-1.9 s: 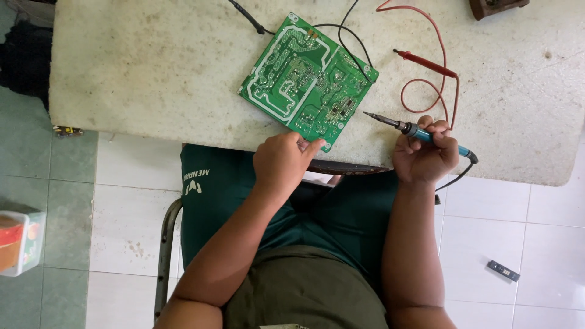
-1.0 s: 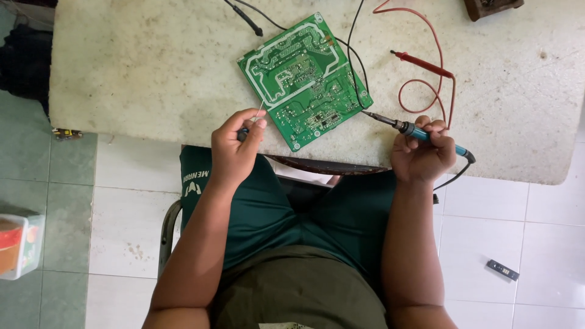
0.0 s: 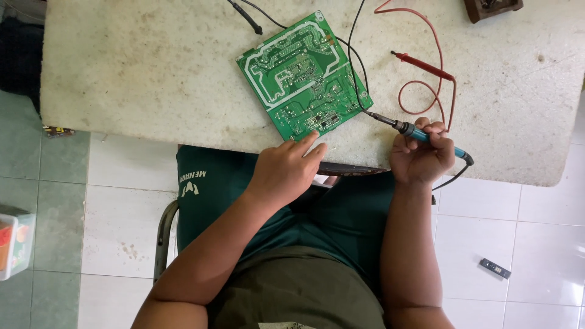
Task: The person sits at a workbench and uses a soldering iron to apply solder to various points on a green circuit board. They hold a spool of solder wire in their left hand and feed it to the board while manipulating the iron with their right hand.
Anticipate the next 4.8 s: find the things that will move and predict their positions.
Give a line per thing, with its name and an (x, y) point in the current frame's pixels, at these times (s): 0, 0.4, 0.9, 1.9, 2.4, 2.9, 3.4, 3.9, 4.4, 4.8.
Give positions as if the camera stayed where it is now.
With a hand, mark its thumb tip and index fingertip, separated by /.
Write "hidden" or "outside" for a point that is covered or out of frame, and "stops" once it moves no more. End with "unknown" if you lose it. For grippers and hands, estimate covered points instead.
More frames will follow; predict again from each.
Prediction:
green circuit board: (304, 80) (305, 80) (304, 80) (287, 83) (286, 85) (281, 82) stops
teal soldering iron: (417, 133) (417, 134) (417, 132) (417, 133) (409, 140) (374, 133) (374, 136) (372, 135) stops
left hand: (313, 156)/(322, 146) (304, 153)/(311, 148) (310, 153)/(313, 153) (279, 147)/(274, 161) (234, 97)/(239, 88) (253, 126)/(257, 122) (261, 140)/(258, 139) (267, 136)/(258, 138) stops
right hand: (434, 139)/(431, 134) (434, 139)/(431, 133) (434, 139)/(431, 133) (433, 139)/(431, 134) (425, 143)/(418, 136) (386, 135)/(380, 131) (382, 136)/(380, 135) (380, 136)/(377, 135) (378, 136)/(372, 132) (378, 137)/(372, 132)

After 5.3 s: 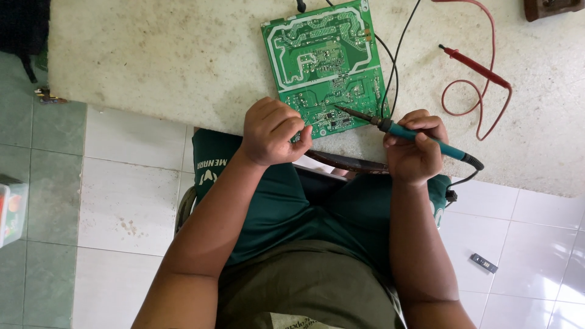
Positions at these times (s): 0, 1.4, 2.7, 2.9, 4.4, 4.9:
teal soldering iron: (407, 134) (400, 151) (393, 158) stops
right hand: (418, 139)/(412, 131) (390, 144)/(398, 146) (386, 152)/(392, 157) (384, 152)/(390, 157) stops

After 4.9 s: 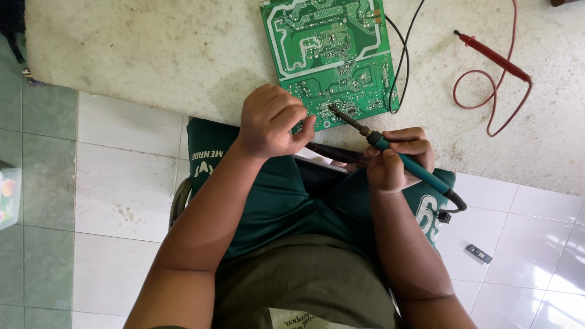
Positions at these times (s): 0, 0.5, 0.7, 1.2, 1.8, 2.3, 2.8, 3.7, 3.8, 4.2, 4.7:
teal soldering iron: (397, 155) (396, 155) (397, 155) (408, 148) (409, 136) stops
left hand: (315, 114)/(301, 119) (314, 115)/(301, 119) (314, 116)/(301, 119) (310, 113)/(303, 119) (330, 84)/(320, 92) (334, 78)/(329, 84) (330, 79)/(323, 87) stops
right hand: (387, 146)/(395, 154) (386, 147)/(395, 155) (386, 147)/(395, 154) (407, 149)/(412, 150) (414, 144)/(411, 132) (417, 142)/(413, 134) (416, 142)/(413, 136) (417, 144)/(414, 137) (417, 144)/(414, 138) (414, 145)/(411, 136) (411, 142)/(410, 135)

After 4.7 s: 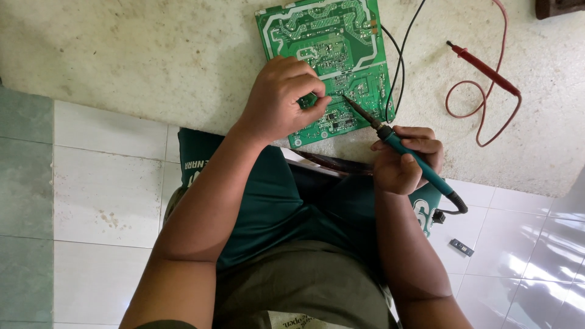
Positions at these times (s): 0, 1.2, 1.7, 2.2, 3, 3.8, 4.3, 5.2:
teal soldering iron: (403, 151) (402, 150) (403, 150) (404, 150) (403, 149) (403, 149) (415, 144) (412, 151)
right hand: (408, 153)/(405, 146) (406, 150)/(405, 145) (407, 149)/(407, 144) (407, 147)/(408, 143) (406, 148)/(407, 144) (406, 149)/(407, 145) (426, 153)/(425, 141) (409, 149)/(416, 149)

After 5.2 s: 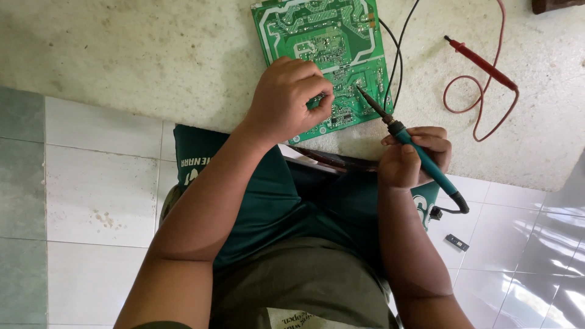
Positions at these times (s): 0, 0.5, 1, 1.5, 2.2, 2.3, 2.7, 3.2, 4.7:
right hand: (408, 145)/(415, 144) (408, 148)/(413, 146) (407, 147)/(413, 146) (406, 146)/(413, 146) (407, 143)/(414, 143) (407, 143)/(415, 143) (407, 142)/(415, 141) (409, 141)/(423, 141) (413, 148)/(427, 148)

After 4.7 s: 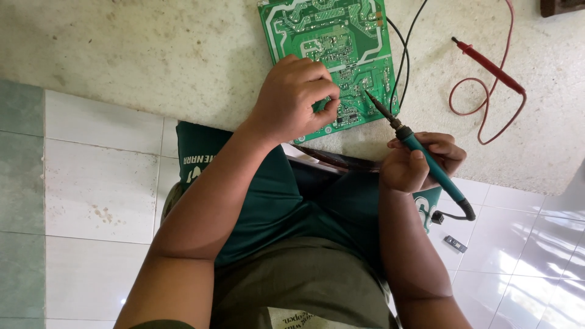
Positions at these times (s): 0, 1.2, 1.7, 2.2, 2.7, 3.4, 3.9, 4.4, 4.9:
green circuit board: (328, 61) (328, 61) (328, 61) (328, 61) (328, 61) (313, 67) (332, 66) (411, 34) (387, 49)
teal soldering iron: (419, 152) (416, 133) (416, 136) (418, 136) (419, 137) (421, 139) (435, 140) (485, 165) (445, 164)
left hand: (336, 93)/(332, 99) (328, 77)/(322, 84) outside/(233, 23) unknown
right hand: (418, 150)/(432, 151) (413, 130)/(422, 129) (412, 133)/(420, 131) (418, 132)/(422, 132) (417, 133)/(421, 131) (418, 135)/(424, 134) (438, 141)/(441, 140) (494, 178)/(495, 171) (443, 170)/(450, 170)

